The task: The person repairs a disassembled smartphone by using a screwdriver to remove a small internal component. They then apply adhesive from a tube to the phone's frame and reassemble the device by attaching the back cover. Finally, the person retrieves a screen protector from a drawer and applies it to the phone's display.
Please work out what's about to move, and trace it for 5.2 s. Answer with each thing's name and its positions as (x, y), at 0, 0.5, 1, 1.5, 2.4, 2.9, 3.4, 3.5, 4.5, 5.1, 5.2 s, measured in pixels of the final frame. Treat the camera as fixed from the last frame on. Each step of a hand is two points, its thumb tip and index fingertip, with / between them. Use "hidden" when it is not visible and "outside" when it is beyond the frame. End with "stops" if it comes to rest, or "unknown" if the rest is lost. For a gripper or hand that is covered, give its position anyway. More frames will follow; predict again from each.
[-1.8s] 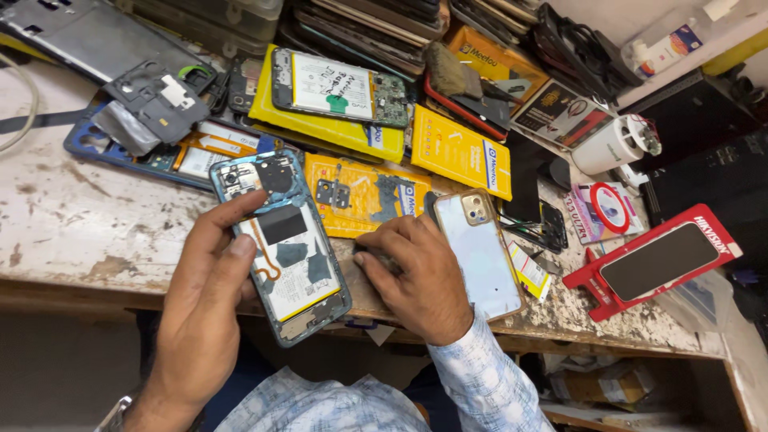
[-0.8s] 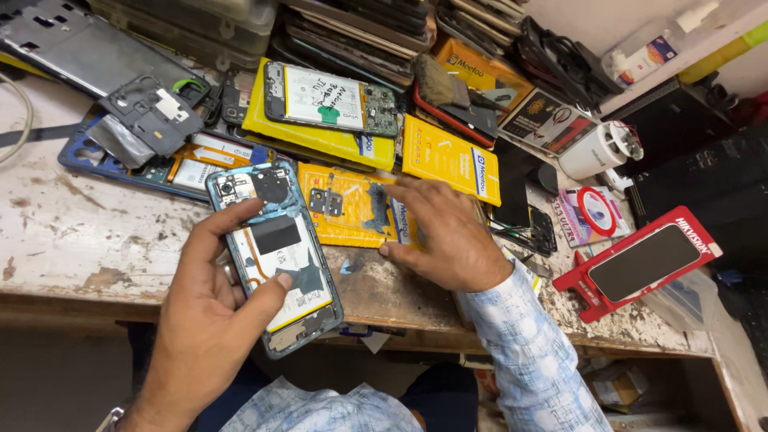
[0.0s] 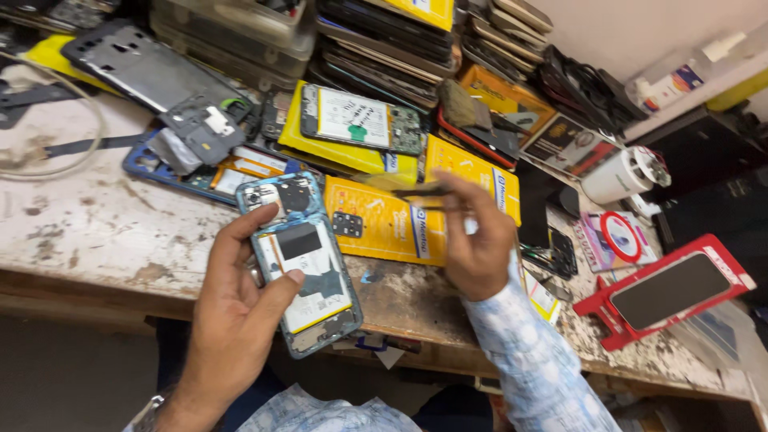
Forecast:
blue-gray smartphone: (299, 264) (241, 278) (243, 295) (271, 305) (319, 312) (311, 320) (309, 325) (307, 323) hidden (323, 302) (327, 300)
clear back cover with black patches: (418, 190) (407, 225) (411, 226) stops
small black camera lens cover: (347, 224) (347, 224) (327, 221) (346, 180) (301, 253) (302, 257) (301, 259) (299, 259) hidden (329, 235) (331, 233)
yellow and white glue tube: (542, 298) (542, 298) (542, 298) (542, 298) (542, 298) (542, 298) (542, 298) (542, 298) (542, 298) (574, 264) (607, 252)
small blue tube cap: hidden hidden hidden hidden hidden hidden hidden hidden hidden (516, 252) (538, 236)
left hand: (297, 276)/(272, 209) (235, 282)/(181, 205) (235, 300)/(183, 215) (266, 305)/(218, 214) (311, 316)/(287, 229) (291, 281)/(290, 251) stops
right hand: (445, 193)/(437, 170) (422, 207)/(412, 198) (329, 232)/(324, 208) (361, 173)/(358, 158) (314, 239)/(319, 213) (317, 242)/(306, 228) (315, 245)/(306, 235) (313, 246)/(303, 232) (560, 303)/(574, 284) (612, 274)/(618, 271) (660, 269)/(660, 270)

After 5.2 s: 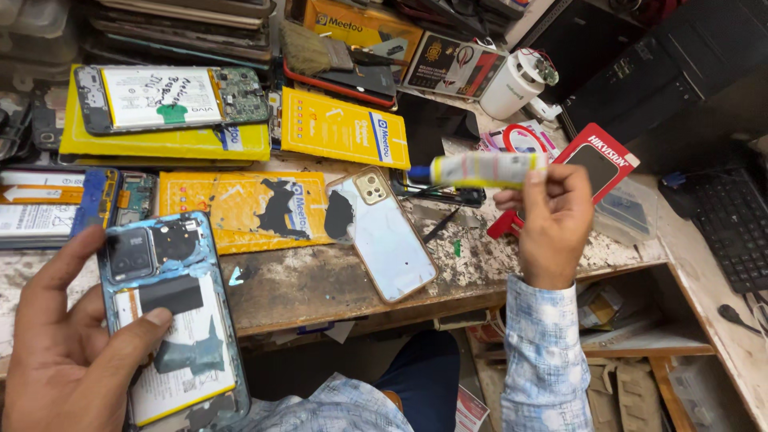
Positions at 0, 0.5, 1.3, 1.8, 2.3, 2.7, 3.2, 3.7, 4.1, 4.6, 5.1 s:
blue-gray smartphone: (175, 324) (214, 328) (228, 340) (234, 336) (235, 337) (218, 335) (216, 302) (209, 300) (200, 295) (181, 284) (170, 279)
small black camera lens cover: (130, 253) (167, 252) (189, 262) (194, 260) (196, 261) (169, 263) (164, 245) (154, 242) (139, 238) (111, 230) (97, 228)
yellow and white glue tube: (482, 170) (340, 247) (336, 252) (341, 257) (355, 260) (445, 210) (395, 264) (374, 274) (377, 282) (375, 297) (376, 305)
small blue tube cap: (415, 174) (252, 325) (239, 308) (245, 308) (251, 307) (216, 308) (207, 301) (200, 298) (188, 295) (165, 283) (155, 279)
left hand: (159, 320)/(98, 239) (228, 330)/(222, 292) (218, 320)/(236, 320) (225, 321)/(237, 321) (233, 321)/(242, 320) (205, 319)/(222, 319) (184, 309)/(220, 312) (175, 310)/(211, 310) (163, 306)/(203, 304) (135, 296)/(186, 293) (123, 291)/(175, 285)
right hand: (533, 173)/(535, 174) (403, 213)/(405, 213) (376, 210)/(349, 224) (348, 231)/(327, 248) (353, 243)/(324, 264) (448, 188)/(408, 211) (386, 245)/(371, 240) (362, 253)/(351, 267) (362, 261)/(353, 276) (359, 273)/(354, 290) (361, 281)/(360, 307)

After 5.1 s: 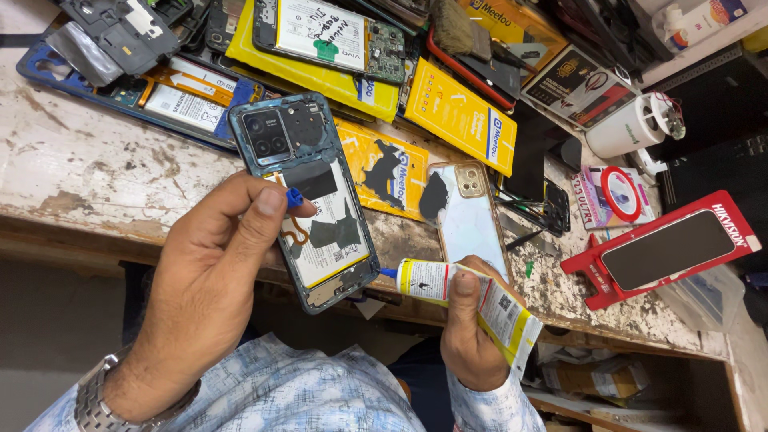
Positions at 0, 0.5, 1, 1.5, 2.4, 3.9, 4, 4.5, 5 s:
blue-gray smartphone: (305, 203) (306, 203) (307, 202) (305, 206) (315, 215) (342, 267) (343, 266) (341, 263) (340, 259)
small black camera lens cover: (265, 133) (268, 135) (267, 136) (266, 141) (288, 149) (327, 210) (329, 205) (330, 199) (325, 197)
yellow and white glue tube: (468, 299) (453, 305) (436, 317) (411, 321) (398, 296) (409, 213) (413, 207) (444, 194) (466, 193)
small blue tube cap: (293, 198) (295, 198) (295, 200) (294, 204) (296, 216) (319, 282) (317, 281) (315, 277) (310, 276)
left hand: (270, 199)/(302, 210) (274, 202)/(304, 214) (276, 200)/(310, 217) (274, 204)/(310, 217) (271, 214)/(313, 233) (300, 273)/(324, 305) (300, 273)/(323, 304) (295, 270)/(320, 298) (286, 267)/(317, 295)
right hand: (463, 271)/(444, 295) (447, 276)/(432, 303) (428, 288)/(424, 320) (407, 291)/(408, 323) (395, 263)/(388, 291) (407, 184)/(400, 216) (413, 178)/(404, 210) (442, 168)/(426, 191) (464, 167)/(445, 174)

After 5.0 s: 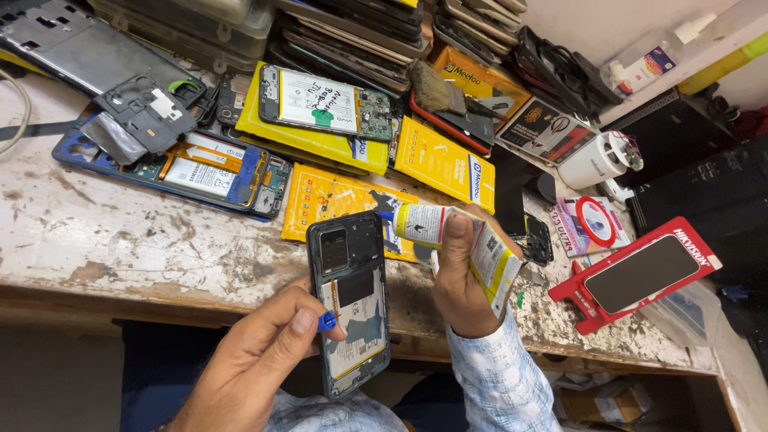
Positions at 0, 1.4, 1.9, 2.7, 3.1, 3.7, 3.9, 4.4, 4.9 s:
blue-gray smartphone: (350, 304) (348, 291) (345, 304) (300, 277) (302, 275) (319, 270) (301, 261) (254, 270) (262, 267)
clear back cover with black patches: (377, 204) (377, 204) (377, 204) (377, 204) (377, 204) (377, 204) (377, 204) (375, 216) (434, 165)
small black camera lens cover: (334, 248) (329, 229) (332, 245) (261, 216) (265, 215) (285, 217) (259, 208) (196, 213) (210, 213)
yellow and white glue tube: (458, 240) (479, 309) (450, 308) (428, 148) (432, 150) (425, 149) stops
small blue tube cap: (326, 322) (343, 301) (338, 315) hidden hidden (472, 164) stops
left hand: (303, 314)/(331, 338) (343, 315)/(348, 307) (337, 331)/(343, 319) (291, 296)/(246, 210) (294, 294)/(245, 205) (312, 292)/(235, 191) (291, 284)/(208, 185) (244, 294)/(151, 195) (251, 292)/(206, 216)
right hand: (454, 215)/(437, 221) (468, 288)/(441, 278) (427, 291)/(411, 297) (452, 153)/(451, 132) (442, 184)/(453, 155) (371, 298)/(361, 264) (400, 272)/(397, 245) (390, 255)/(403, 191) (461, 192)/(442, 161)

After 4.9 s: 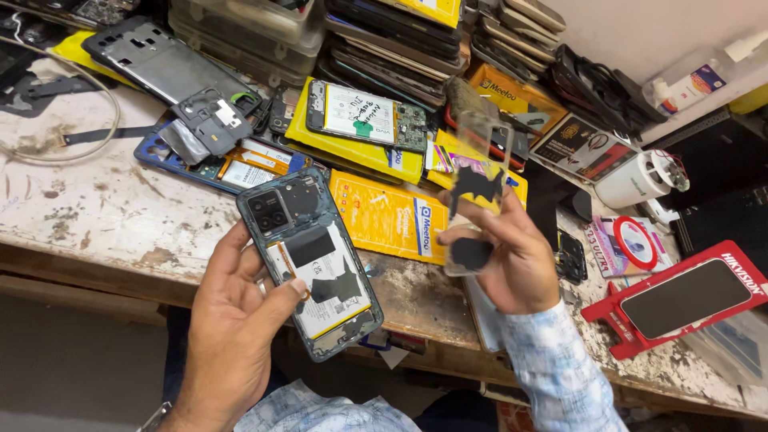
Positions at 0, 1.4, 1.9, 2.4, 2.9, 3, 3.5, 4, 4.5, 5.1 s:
blue-gray smartphone: (310, 264) (353, 261) (349, 264) (344, 266) (362, 283) (363, 285) (366, 288) (361, 279) (355, 277) (379, 270)
clear back cover with black patches: (476, 180) (336, 265) (333, 267) (328, 270) (344, 294) (345, 295) (352, 294) (363, 276) (382, 270) (409, 263)
small black camera lens cover: (269, 211) (314, 226) (308, 228) (305, 229) (329, 242) (333, 243) (339, 244) (334, 229) (330, 226) (355, 222)
left hand: (299, 286)/(264, 213) (316, 280)/(312, 228) (318, 276)/(313, 224) (312, 276)/(310, 226) (333, 288)/(330, 236) (335, 289)/(332, 236) (339, 290)/(336, 236) (333, 279)/(334, 228) (350, 288)/(335, 221) (376, 284)/(365, 221)
right hand: (499, 207)/(482, 177) (328, 312)/(347, 247) (321, 320)/(339, 251) (317, 327)/(347, 262) (347, 265)/(333, 221) (347, 266)/(335, 222) (341, 268)/(344, 221) (419, 312)/(407, 293) (413, 312)/(405, 308) (433, 297)/(433, 285)

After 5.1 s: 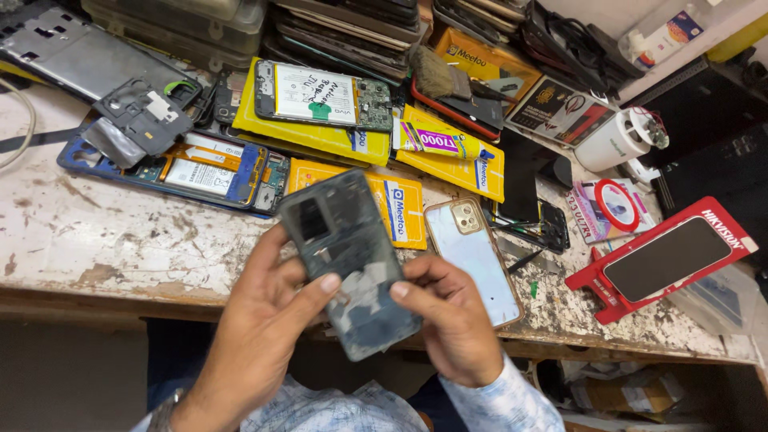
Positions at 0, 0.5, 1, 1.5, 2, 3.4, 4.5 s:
blue-gray smartphone: (350, 264) (409, 214) (351, 252) (332, 287) (336, 347) hidden hidden
clear back cover with black patches: (350, 264) (410, 214) hidden hidden hidden hidden hidden
small black camera lens cover: (310, 220) (372, 177) hidden hidden hidden hidden hidden
yellow Meetoo padded pouch: (384, 208) (339, 224) (341, 292) (332, 331) (342, 388) hidden hidden
left hand: (335, 284)/(320, 217) (363, 333)/(345, 259) (328, 349)/(323, 316) (320, 374)/(312, 345) outside (401, 310)/(394, 283) (503, 315)/(484, 315)
right hand: (404, 289)/(403, 275) (452, 251)/(461, 237) (383, 301)/(377, 275) (367, 362)/(368, 316) (484, 400)/(482, 389) (462, 364)/(461, 354) (545, 350)/(546, 337)

